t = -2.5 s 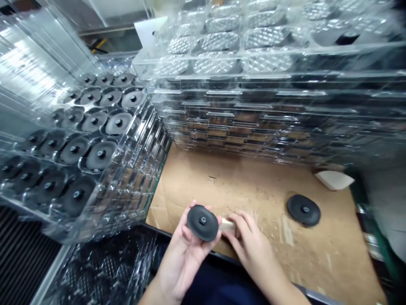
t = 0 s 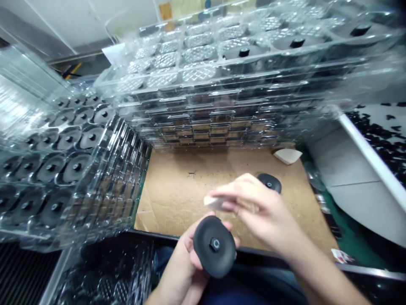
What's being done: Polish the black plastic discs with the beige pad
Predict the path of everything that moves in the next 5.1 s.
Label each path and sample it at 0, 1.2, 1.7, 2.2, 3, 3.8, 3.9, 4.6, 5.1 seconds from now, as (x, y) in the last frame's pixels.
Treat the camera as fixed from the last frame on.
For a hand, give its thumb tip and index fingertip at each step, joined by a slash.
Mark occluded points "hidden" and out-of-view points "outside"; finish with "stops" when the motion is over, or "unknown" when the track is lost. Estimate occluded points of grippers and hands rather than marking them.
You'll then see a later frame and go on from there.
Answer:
black plastic disc: hidden (218, 245) (243, 247) (232, 230) (217, 235) (217, 237) (212, 236) (207, 238) (219, 254)
beige triangular pad: (214, 202) (211, 215) (269, 268) outside (250, 213) (229, 241) (251, 251) (257, 245) (210, 226)
right hand: (224, 211)/(208, 212) (232, 247)/(212, 229) (280, 269)/(259, 253) (315, 284)/(296, 271) (253, 221)/(241, 212) (251, 250)/(231, 244) (247, 241)/(233, 237) (260, 242)/(243, 230) (230, 254)/(209, 238)

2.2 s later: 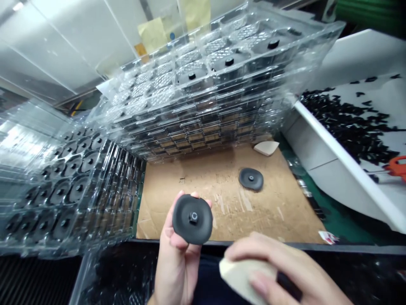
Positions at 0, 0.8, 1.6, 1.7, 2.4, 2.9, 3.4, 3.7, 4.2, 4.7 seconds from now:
black plastic disc: (192, 219) (188, 227) (189, 229) (184, 229) (181, 231) (187, 242) (194, 255) (189, 250) (200, 263) (196, 274)
beige triangular pad: (246, 278) (226, 207) (193, 230) (221, 239) (220, 231) (174, 218) (209, 231) (222, 236) (202, 242) hidden
left hand: (179, 229)/(181, 200) (178, 233)/(179, 206) (191, 238)/(182, 208) (187, 240)/(178, 207) (188, 239)/(169, 212) (183, 236)/(187, 214) (175, 253)/(195, 221) (170, 254)/(193, 220) (204, 255)/(214, 237) (181, 248)/(204, 224)
right hand: (254, 252)/(238, 244) (228, 213)/(220, 207) (210, 234)/(192, 230) (218, 230)/(207, 228) (221, 228)/(210, 220) (186, 236)/(171, 226) (202, 227)/(183, 230) (229, 228)/(220, 224) (204, 243)/(188, 247) (197, 242)/(179, 241)

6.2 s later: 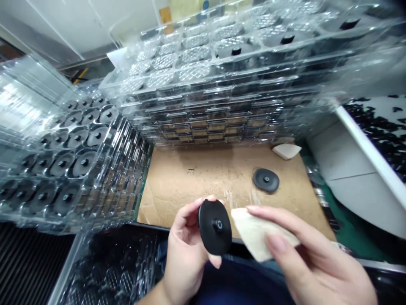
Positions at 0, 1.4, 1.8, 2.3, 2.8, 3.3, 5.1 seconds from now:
black plastic disc: (215, 226) (206, 225) (200, 238) (203, 235) (205, 232) (194, 220) (193, 239)
beige triangular pad: (260, 233) (198, 239) (200, 229) (202, 218) (204, 210) (228, 203) (213, 198)
left hand: (227, 243)/(199, 202) (221, 247)/(223, 216) (198, 243)/(203, 209) unknown
right hand: (253, 231)/(239, 215) (226, 238)/(200, 234) (231, 219)/(222, 212) (219, 229)/(197, 233) (223, 214)/(204, 215) (224, 206)/(214, 195) unknown

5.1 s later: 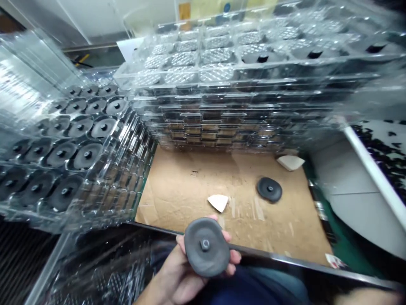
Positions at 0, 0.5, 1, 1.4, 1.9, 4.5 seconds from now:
black plastic disc: (206, 247) (211, 243) (223, 244) (222, 267) (229, 268) hidden
left hand: (181, 236)/(208, 219) (189, 237)/(206, 209) (235, 280)/(195, 210) outside/(209, 205) outside/(214, 205) (186, 211)/(190, 196)

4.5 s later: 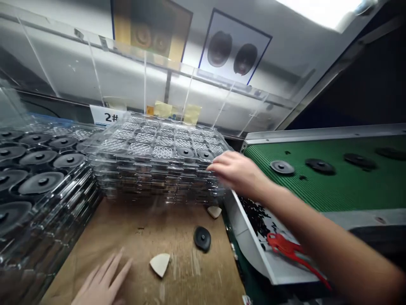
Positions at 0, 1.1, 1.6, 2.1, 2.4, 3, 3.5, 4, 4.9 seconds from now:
beige triangular pad: (160, 264) (160, 264) (160, 264) (149, 265) outside outside (179, 251) (156, 277) (176, 254)
black plastic disc: (282, 168) (194, 289) (124, 258) (76, 253) (87, 259) (132, 261) (168, 262) (173, 257) (159, 269)
left hand: (119, 289)/(130, 263) outside/(183, 279) outside/(139, 273) (93, 299)/(112, 268) (104, 304)/(119, 268) unknown
right hand: (218, 173)/(208, 172) outside/(189, 279) (160, 287)/(162, 254) (143, 268)/(141, 260) outside outside (181, 250)/(172, 245) (174, 282)/(164, 261) (182, 260)/(171, 249)

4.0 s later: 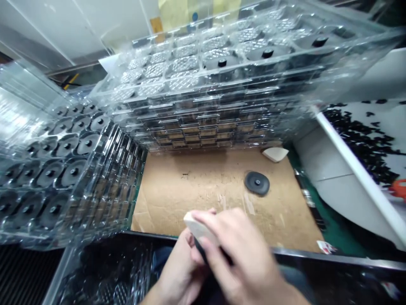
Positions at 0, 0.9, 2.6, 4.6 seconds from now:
beige triangular pad: (200, 229) (225, 205) (220, 196) hidden
black plastic disc: hidden (187, 249) hidden (175, 245)
left hand: (206, 237)/(210, 213) (189, 264)/(207, 218) (188, 256)/(189, 209) (181, 259)/(202, 214)
right hand: (225, 236)/(207, 214) (234, 210)/(217, 199) (224, 204)/(209, 199) (226, 223)/(215, 223)

